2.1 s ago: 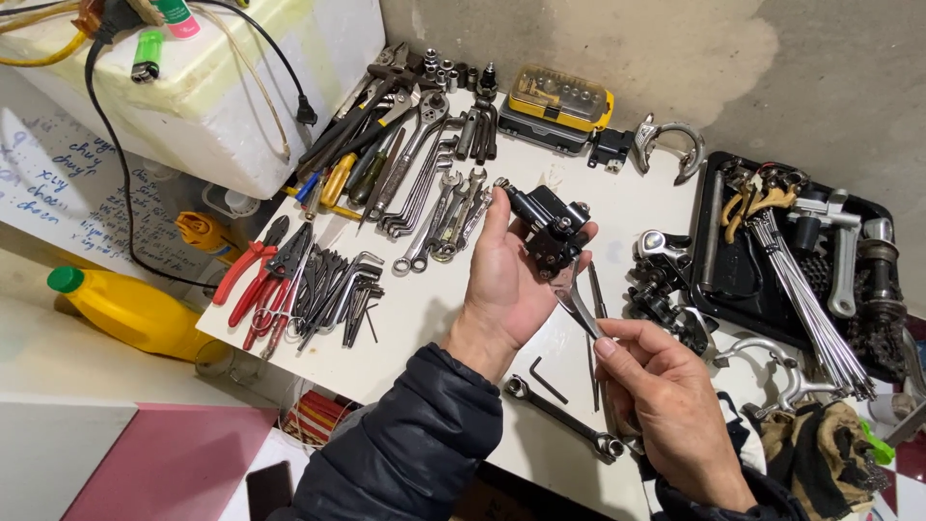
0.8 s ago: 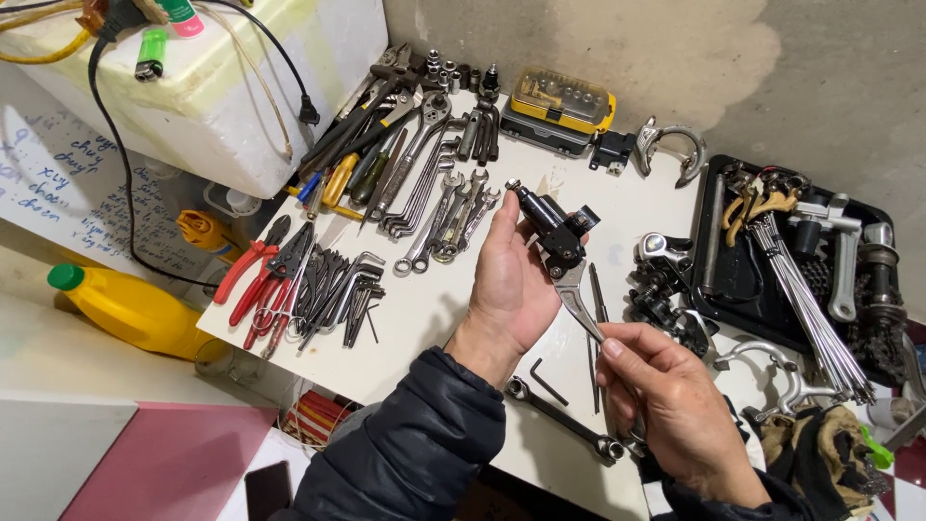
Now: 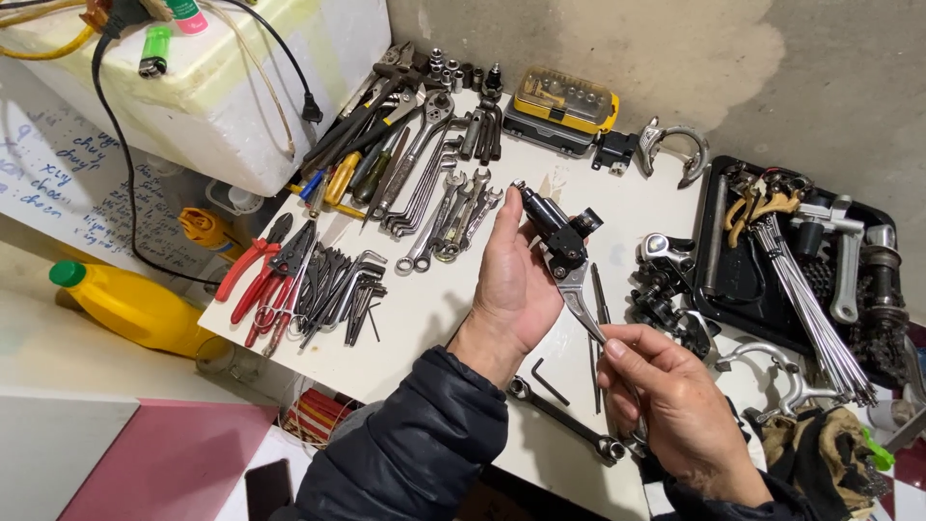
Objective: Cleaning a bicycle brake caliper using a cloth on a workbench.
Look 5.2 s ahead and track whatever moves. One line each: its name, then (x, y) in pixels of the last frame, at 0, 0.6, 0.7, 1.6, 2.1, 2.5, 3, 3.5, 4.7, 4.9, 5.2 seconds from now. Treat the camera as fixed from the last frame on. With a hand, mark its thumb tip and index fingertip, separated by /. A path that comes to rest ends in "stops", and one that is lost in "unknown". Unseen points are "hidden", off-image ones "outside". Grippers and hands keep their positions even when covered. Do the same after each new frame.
black brake assembly with silver lever: (558, 243) (559, 243) (559, 243) (573, 248) (635, 294) (642, 297) (600, 262) (628, 273) (687, 335) (693, 340) (711, 354)
black and white striped cloth: (748, 441) (748, 441) (748, 441) (748, 441) (748, 441) (748, 441) (748, 441) (708, 451) (791, 356) (770, 372) (770, 381)
left hand: (508, 188)/(557, 210) (507, 189)/(554, 206) (506, 187)/(552, 207) (550, 198)/(584, 226) (653, 253)/(640, 240) (654, 249)/(648, 237) (592, 223)/(623, 246) (600, 228)/(650, 263) (673, 280)/(692, 335) (692, 295)/(703, 354) (705, 314)/(707, 370)
right hand: (610, 347)/(592, 335) (609, 346)/(590, 335) (609, 345)/(591, 334) (595, 350)/(577, 341) (670, 320)/(675, 285) (676, 323)/(683, 285) (741, 384)/(746, 361) (721, 427)/(731, 400) (798, 357)/(789, 345) (749, 360)/(735, 376) (742, 365)/(764, 347)

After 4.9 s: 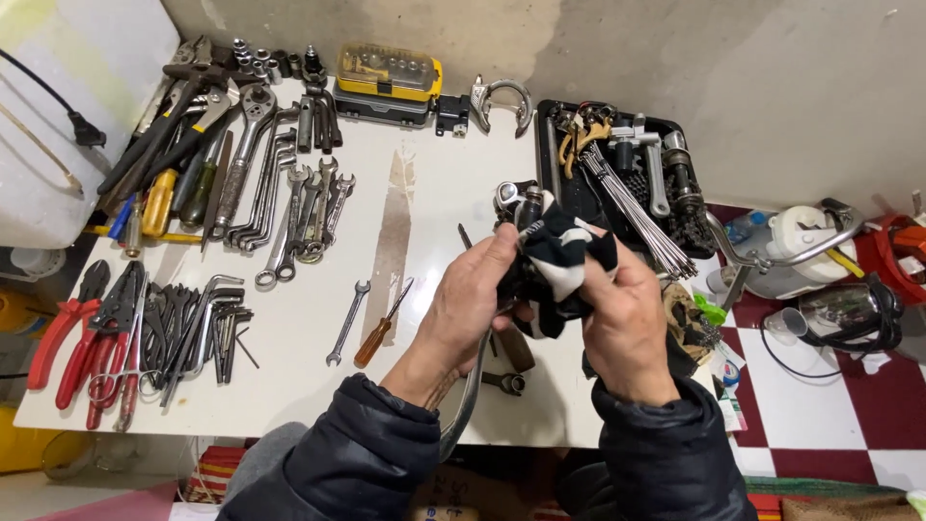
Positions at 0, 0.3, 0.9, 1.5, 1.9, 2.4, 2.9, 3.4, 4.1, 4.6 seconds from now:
black brake assembly with silver lever: (524, 260) (541, 269) (568, 296) (570, 319) (544, 294) (559, 321) (534, 301) (526, 265) (547, 247) (521, 289)
black and white striped cloth: (564, 263) (582, 273) (606, 242) (586, 267) (578, 258) (581, 270) (575, 264) (578, 252) (613, 239) (549, 272)
left hand: (509, 221)/(537, 270) (525, 235)/(544, 283) (567, 266)/(557, 272) (576, 308)/(561, 326) (586, 303)/(541, 284) (580, 307)/(550, 291) (572, 328)/(529, 234) (547, 296)/(509, 246) (539, 303)/(505, 233) (526, 301)/(520, 242)
right hand: (561, 262)/(555, 279) (567, 270)/(579, 249) (612, 241)/(630, 222) (604, 266)/(602, 224) (574, 255)/(589, 225) (562, 280)/(587, 228) (560, 260)/(579, 235) (559, 264)/(586, 219) (630, 245)/(649, 211) (548, 278)/(562, 232)

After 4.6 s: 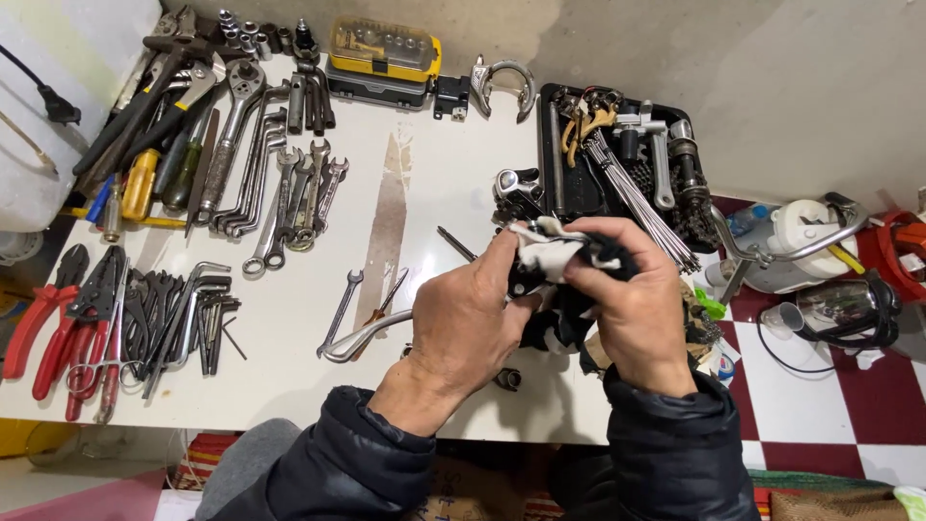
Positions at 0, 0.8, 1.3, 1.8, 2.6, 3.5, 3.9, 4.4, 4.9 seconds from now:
black brake assembly with silver lever: (524, 282) (550, 268) (553, 251) (522, 227) (520, 220) (524, 228) (515, 230) (517, 233) (530, 234)
black and white striped cloth: (564, 272) (608, 255) (654, 259) (554, 291) (554, 291) (564, 279) (567, 281) (558, 291) (571, 298)
left hand: (529, 295)/(525, 232) (552, 331)/(515, 242) (529, 238)/(528, 234) (516, 234)/(489, 219) (515, 229)/(487, 216) (524, 230)/(500, 224) (474, 213)/(484, 217) (526, 235)/(496, 218) (549, 251)/(516, 217)
right hand: (553, 270)/(570, 222) (599, 224)/(618, 230) (663, 236)/(685, 221) (527, 278)/(531, 260) (524, 280)/(527, 259) (536, 265)/(548, 242) (551, 250)/(561, 234) (525, 270)/(548, 244) (555, 265)/(576, 246)

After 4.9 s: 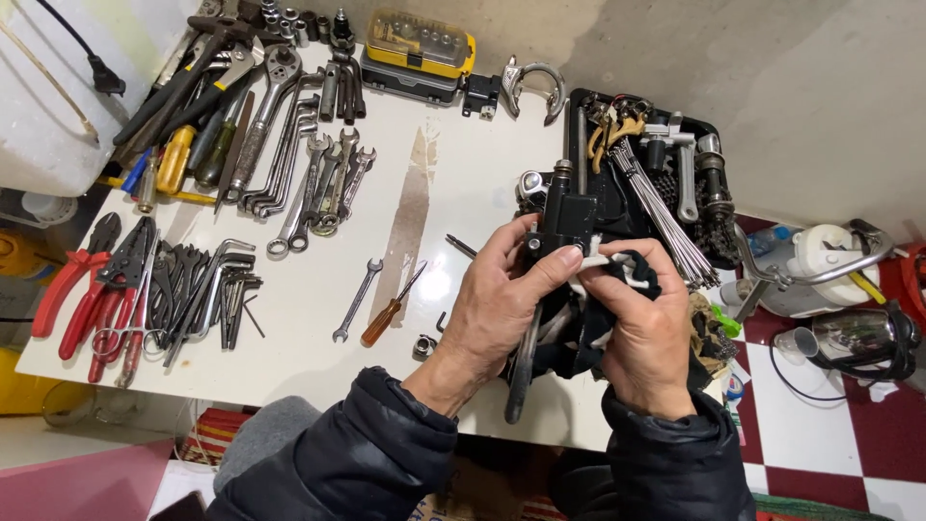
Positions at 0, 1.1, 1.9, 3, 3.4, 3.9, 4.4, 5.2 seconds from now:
black brake assembly with silver lever: (561, 234) (597, 266) (587, 283) (610, 295) (604, 299) (600, 292) (609, 305) (597, 306)
black and white striped cloth: (596, 301) (664, 255) (624, 259) (667, 267) (657, 277) (651, 276) (648, 276) (642, 290)
left hand: (582, 252)/(546, 218) (608, 267)/(597, 239) (591, 259)/(595, 237) (601, 289)/(609, 279) (585, 271)/(605, 284) (571, 254)/(599, 277) (599, 278)/(607, 295) (585, 258)/(607, 295)
right hand: (582, 268)/(604, 250) (657, 224)/(679, 212) (641, 246)/(641, 215) (685, 229)/(671, 227) (665, 241)/(658, 233) (664, 252)/(655, 224) (656, 238)/(653, 226) (622, 250)/(630, 239)

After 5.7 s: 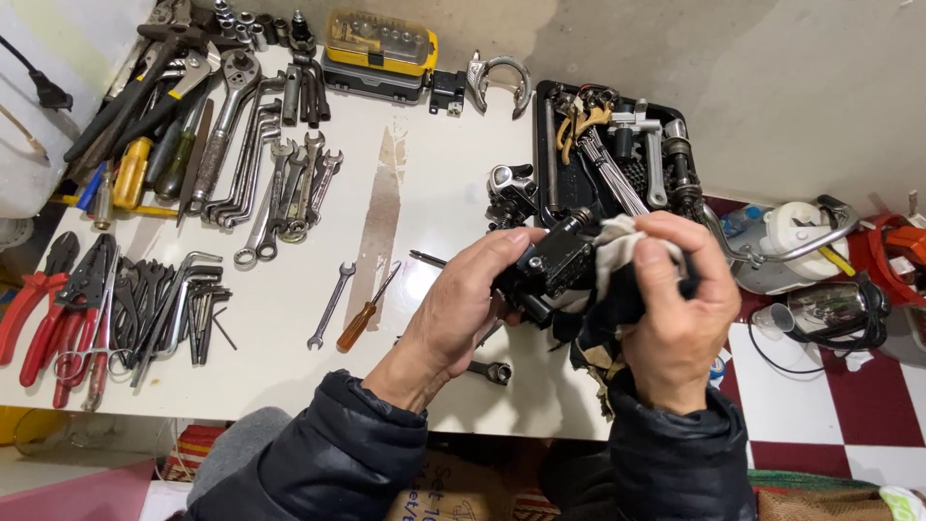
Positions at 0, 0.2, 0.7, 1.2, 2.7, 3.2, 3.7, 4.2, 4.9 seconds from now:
black brake assembly with silver lever: (548, 268) (541, 274) (538, 277) (536, 269) (535, 271) (535, 262) (532, 271) (541, 267) (517, 246)
black and white striped cloth: (619, 275) (590, 288) (590, 286) (594, 284) (589, 301) (574, 286) (565, 285) (577, 289) (567, 290)
left hand: (524, 232)/(550, 236) (537, 236)/(551, 233) (543, 238)/(546, 237) (554, 235)/(554, 227) (561, 304)/(535, 228) (550, 304)/(534, 226) (535, 307)/(524, 222) (543, 311)/(526, 225) (512, 226)/(520, 221)
right hand: (639, 236)/(637, 226) (570, 259)/(572, 241) (575, 256)/(592, 217) (585, 256)/(602, 230) (594, 263)/(588, 249) (568, 264)/(582, 248) (545, 261)/(546, 249) (577, 244)/(579, 231) (585, 249)/(594, 233)

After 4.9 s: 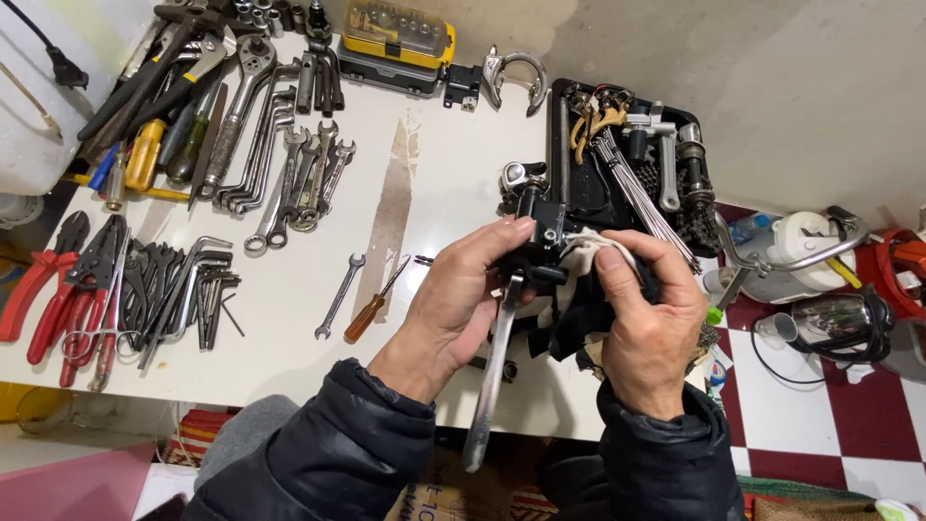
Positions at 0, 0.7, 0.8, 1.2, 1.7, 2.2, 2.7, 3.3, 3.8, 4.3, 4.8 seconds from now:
black brake assembly with silver lever: (535, 243) (513, 223) (510, 220) (507, 220) (504, 217) (497, 219) (489, 213) (485, 217) (478, 227) stops
black and white striped cloth: (584, 289) (562, 285) (560, 285) (547, 288) (539, 286) (547, 269) (524, 309) (524, 303) (526, 297) stops
left hand: (534, 222)/(538, 218) (530, 217)/(507, 204) (533, 219)/(510, 202) (534, 232)/(500, 204) (531, 229)/(494, 207) (518, 213)/(494, 201) (504, 203)/(476, 191) (515, 213)/(475, 209) (523, 207)/(482, 213) (523, 205)/(476, 216) (521, 208)/(473, 219)
right hand: (605, 248)/(615, 233) (567, 252)/(577, 240) (565, 252)/(573, 241) (528, 259)/(532, 252) (521, 258)/(525, 251) (534, 248)/(545, 233) (486, 309)/(489, 295) (498, 281)/(504, 280) (500, 279)/(502, 273) (511, 274)/(506, 272) (510, 274)/(507, 271)

